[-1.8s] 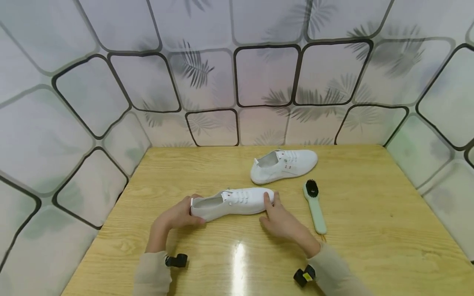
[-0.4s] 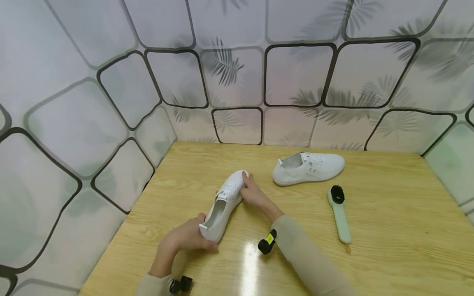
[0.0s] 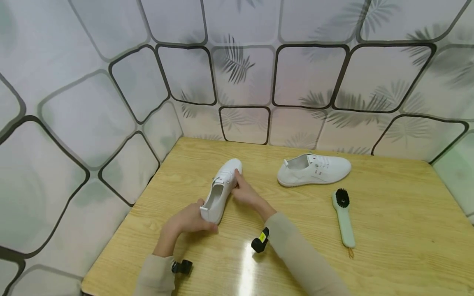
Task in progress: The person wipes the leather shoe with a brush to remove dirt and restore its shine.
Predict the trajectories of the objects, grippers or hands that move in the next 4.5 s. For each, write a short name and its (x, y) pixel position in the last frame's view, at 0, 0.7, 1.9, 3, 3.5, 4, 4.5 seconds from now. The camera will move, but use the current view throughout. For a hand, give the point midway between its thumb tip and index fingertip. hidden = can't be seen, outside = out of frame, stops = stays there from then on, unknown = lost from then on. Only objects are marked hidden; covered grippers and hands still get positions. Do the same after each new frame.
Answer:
white leather shoe: (221, 188) (216, 168) (214, 159) (216, 162) stops
left hand: (213, 219) (210, 194) (208, 184) (227, 178) (263, 180) (280, 173) (289, 176)
right hand: (235, 180) (219, 180) (216, 174) (262, 208) (295, 208) (314, 200) (322, 198)

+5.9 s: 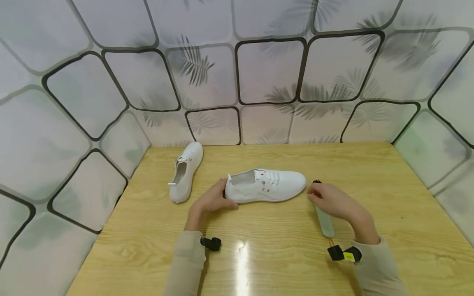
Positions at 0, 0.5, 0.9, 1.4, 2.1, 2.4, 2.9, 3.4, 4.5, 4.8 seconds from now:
pale green shoe brush: (323, 213) (323, 213) (323, 213) (323, 213) (322, 209) (322, 209) (329, 194) (301, 179) (250, 190) (254, 189)
left hand: (238, 193) (237, 195) (237, 195) (237, 189) (232, 181) (233, 184) (234, 185) (235, 187) stops
right hand: (306, 195) (313, 197) (315, 196) (321, 202) (319, 209) (320, 208) (328, 192) (298, 179) (248, 191) (248, 190)

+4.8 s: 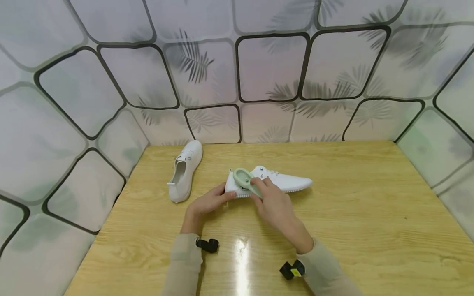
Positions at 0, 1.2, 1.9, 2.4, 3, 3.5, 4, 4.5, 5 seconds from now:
pale green shoe brush: (255, 189) (262, 188) (262, 192) (264, 188) (257, 190) (260, 191) (267, 190) (271, 187) (264, 184)
left hand: (237, 188) (236, 189) (235, 188) (235, 187) (236, 187) (236, 187) (236, 188) (235, 184) (235, 177)
right hand: (249, 190) (256, 190) (257, 188) (260, 188) (255, 187) (259, 188) (263, 186) (267, 184) (262, 180)

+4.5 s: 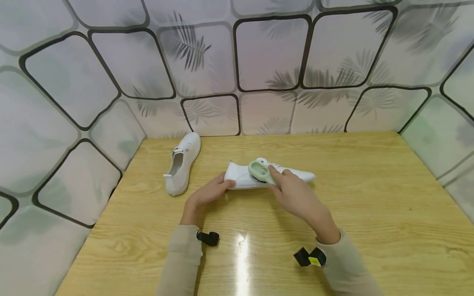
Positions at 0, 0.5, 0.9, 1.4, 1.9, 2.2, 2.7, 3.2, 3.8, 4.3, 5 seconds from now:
pale green shoe brush: (271, 179) (264, 176) (273, 177) (272, 175) (269, 175) (278, 176) (279, 175) (278, 175) (283, 178) (287, 178) (282, 177)
right hand: (267, 176) (262, 172) (269, 174) (269, 173) (267, 173) (272, 173) (274, 173) (275, 173) (278, 174) stops

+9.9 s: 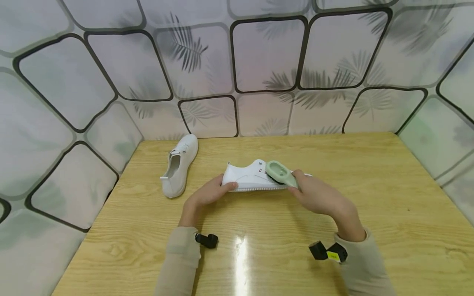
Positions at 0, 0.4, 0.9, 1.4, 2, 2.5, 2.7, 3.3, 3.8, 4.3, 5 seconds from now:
right hand: (287, 181) (281, 173) (289, 173) (290, 174) (289, 173) (289, 172) (291, 175) (294, 173) (295, 173) (295, 174) (290, 173)

